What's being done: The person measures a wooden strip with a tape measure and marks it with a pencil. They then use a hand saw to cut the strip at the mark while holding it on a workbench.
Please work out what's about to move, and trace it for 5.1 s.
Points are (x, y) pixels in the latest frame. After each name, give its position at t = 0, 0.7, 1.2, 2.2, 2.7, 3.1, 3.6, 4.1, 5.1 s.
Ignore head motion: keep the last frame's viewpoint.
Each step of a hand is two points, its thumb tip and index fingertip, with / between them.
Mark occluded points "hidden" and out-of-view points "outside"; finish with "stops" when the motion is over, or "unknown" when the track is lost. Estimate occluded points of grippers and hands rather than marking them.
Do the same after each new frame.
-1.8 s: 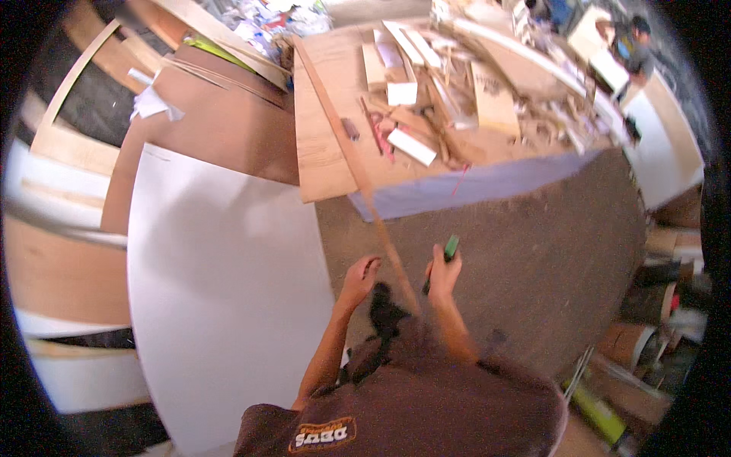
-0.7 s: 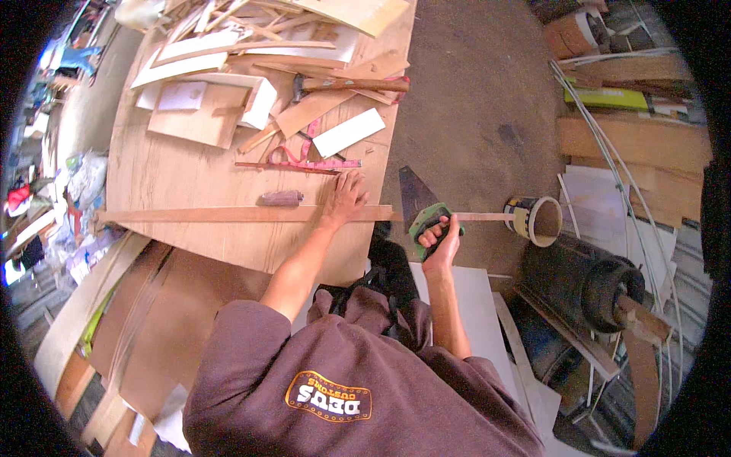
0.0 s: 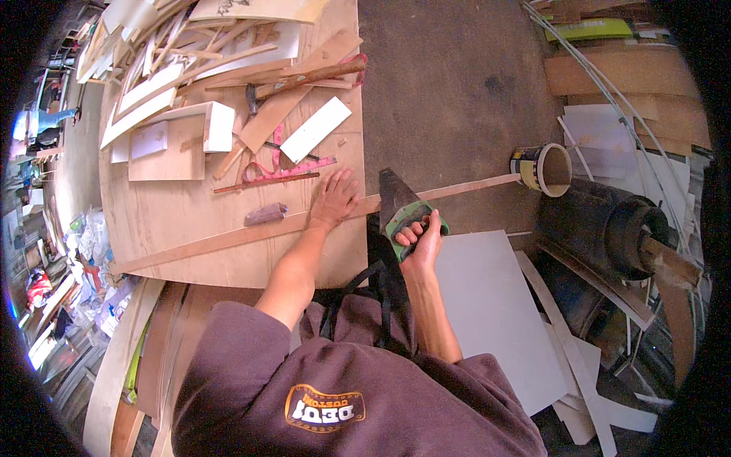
right hand: (438, 211)/(425, 219) (429, 220)/(416, 232) (425, 216)/(412, 228) (428, 226)/(414, 239) (427, 215)/(414, 227) (426, 213)/(414, 227) (423, 217)/(411, 230) stops

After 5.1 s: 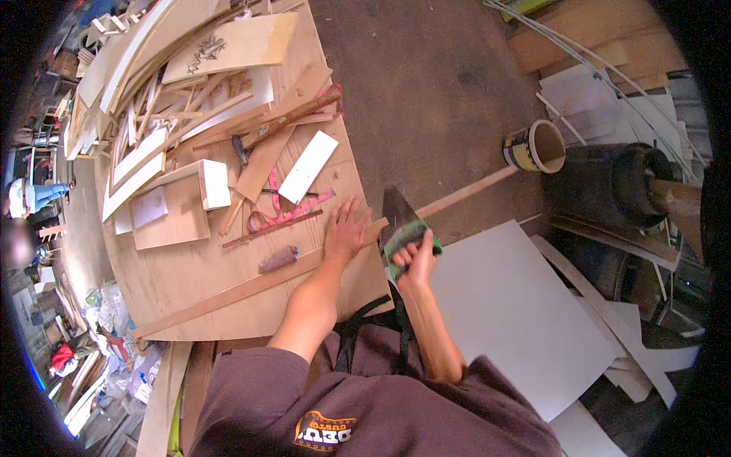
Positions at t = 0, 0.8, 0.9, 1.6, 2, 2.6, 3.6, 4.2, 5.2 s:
hand saw with green handle: (403, 226) (408, 225) (407, 224) (402, 241) (415, 241) (483, 299) (439, 264) (431, 259) (425, 256)
long wooden strip: hidden (332, 251) (329, 252) (326, 252) (326, 252) (329, 247) (339, 265) stops
right hand: (433, 229)/(422, 246) (429, 224)/(417, 242) (428, 222)/(416, 239) (431, 245)/(415, 264) (449, 247)/(434, 265) (498, 315)/(475, 331) (472, 260)/(456, 266) (461, 250)/(449, 265) (440, 257)/(430, 272)

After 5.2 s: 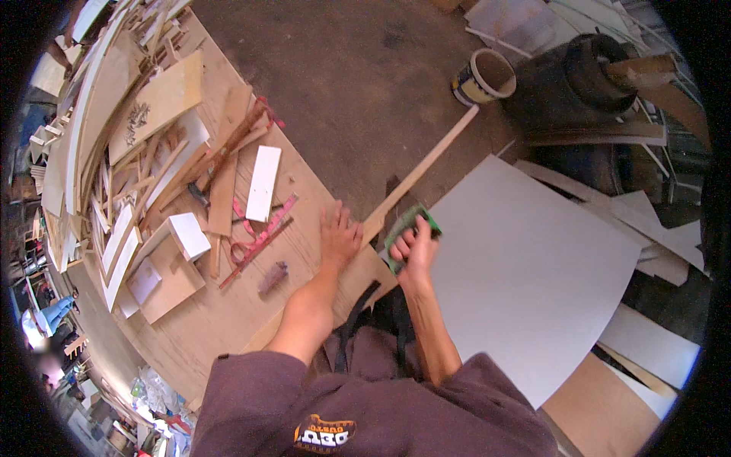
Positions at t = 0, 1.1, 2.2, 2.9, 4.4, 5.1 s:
right hand: (419, 216)/(415, 235) (424, 200)/(422, 214) (424, 205)/(423, 222) (424, 216)/(422, 233) (419, 210)/(419, 224) (430, 193)/(430, 207)

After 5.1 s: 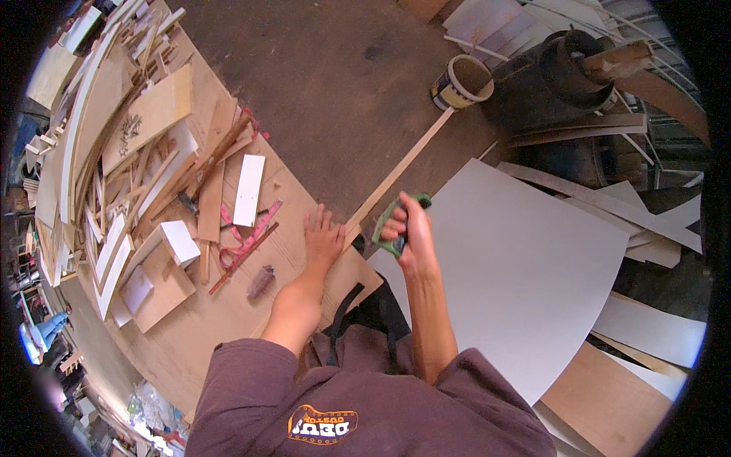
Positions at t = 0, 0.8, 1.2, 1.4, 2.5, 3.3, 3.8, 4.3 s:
hand saw with green handle: (386, 217) (376, 216) (378, 213) (376, 211) (432, 197) (273, 255) (230, 247) (229, 251)
long wooden strip: (319, 263) (322, 265) (321, 268) (320, 270) (315, 264) (290, 287) stops
left hand: (344, 228)/(337, 226) (346, 233)/(341, 230) (346, 229)/(340, 229) (345, 230)/(339, 229) (344, 232)/(338, 227) (266, 293)/(259, 282) (227, 333)/(223, 324) (260, 313)/(255, 302)
right hand: (406, 191)/(406, 205) (391, 198)/(393, 208) (394, 193)/(393, 201) (393, 192)/(392, 200) (420, 207)/(420, 210) (278, 293)/(285, 274) (242, 291)/(232, 273) (288, 286)/(282, 274)

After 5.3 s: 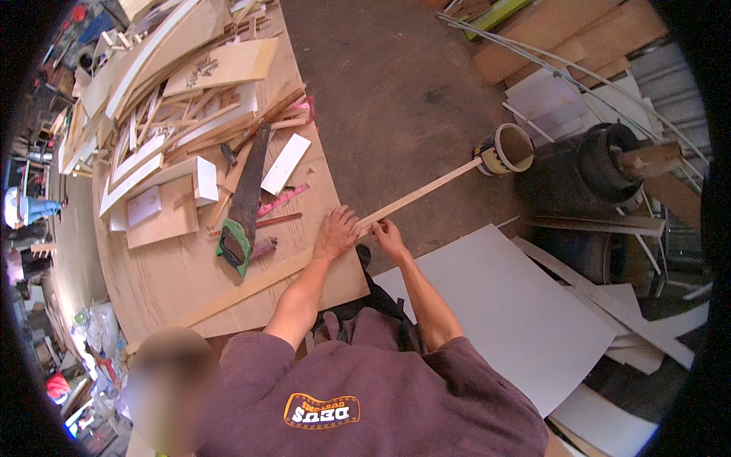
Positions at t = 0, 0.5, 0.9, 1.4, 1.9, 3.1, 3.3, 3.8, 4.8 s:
long wooden strip: (316, 250) (315, 257) (313, 259) (312, 260) (314, 255) (268, 281) stops
small wood offcut: hidden hidden hidden (368, 233) (374, 231) (307, 243) (265, 249) (206, 239) (213, 240)
left hand: (359, 228)/(356, 216) (359, 229)/(352, 221) (358, 231)/(352, 222) (358, 230)/(350, 221) (360, 231)/(351, 222) (294, 260)/(293, 245) (261, 256)/(264, 244) (209, 240)/(213, 237) (218, 245)/(221, 241)
right hand: (373, 221)/(375, 222) (372, 223)/(368, 230) (377, 224)/(366, 229) (375, 226)/(366, 229) (369, 231)/(371, 230) (308, 250)/(315, 241) (271, 255)/(273, 246) (230, 245)/(230, 225) (250, 259)/(243, 228)

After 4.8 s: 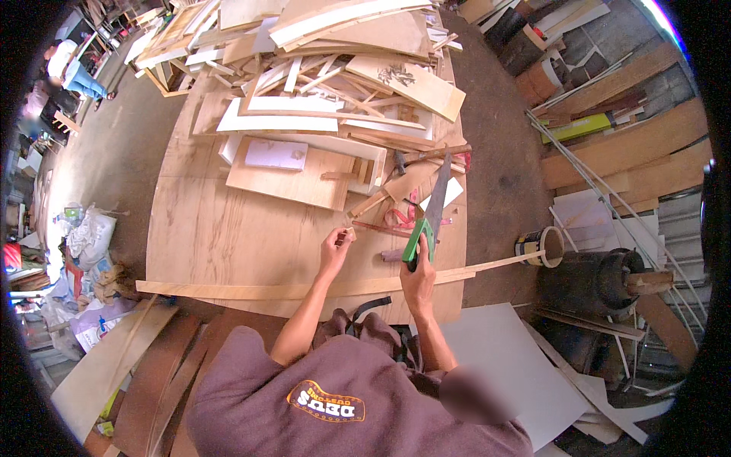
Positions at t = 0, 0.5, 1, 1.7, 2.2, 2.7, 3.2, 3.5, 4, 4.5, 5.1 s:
hand saw with green handle: (428, 223) (419, 194) (429, 199) (509, 297) (497, 301) (503, 289) (502, 289) (502, 288) (501, 288) (491, 293) (487, 301)
long wooden strip: (368, 286) (368, 286) (368, 286) (396, 279) (412, 283) (410, 283) (406, 288) (405, 289) (409, 287) (404, 290) (396, 298)
small wood offcut: (346, 226) (348, 206) (363, 172) hidden hidden hidden hidden hidden hidden hidden hidden
left hand: (352, 234)/(349, 230) (351, 204)/(348, 204) (364, 192)/(361, 189) (434, 276)/(434, 264) (452, 290)/(453, 277) (456, 278)/(447, 276) (454, 279)/(445, 278) (454, 279)/(445, 278) (454, 281)/(446, 279) (447, 287)/(452, 279) (447, 289)/(445, 283)
right hand: (406, 261)/(424, 234) (408, 240)/(417, 211) (416, 238)/(431, 211) (493, 309)/(511, 306) (510, 305)/(511, 304) (522, 289)/(519, 292) (523, 284)/(519, 288) (524, 284)/(520, 286) (522, 285)/(517, 286) (510, 289)/(508, 291) (504, 300)/(504, 300)

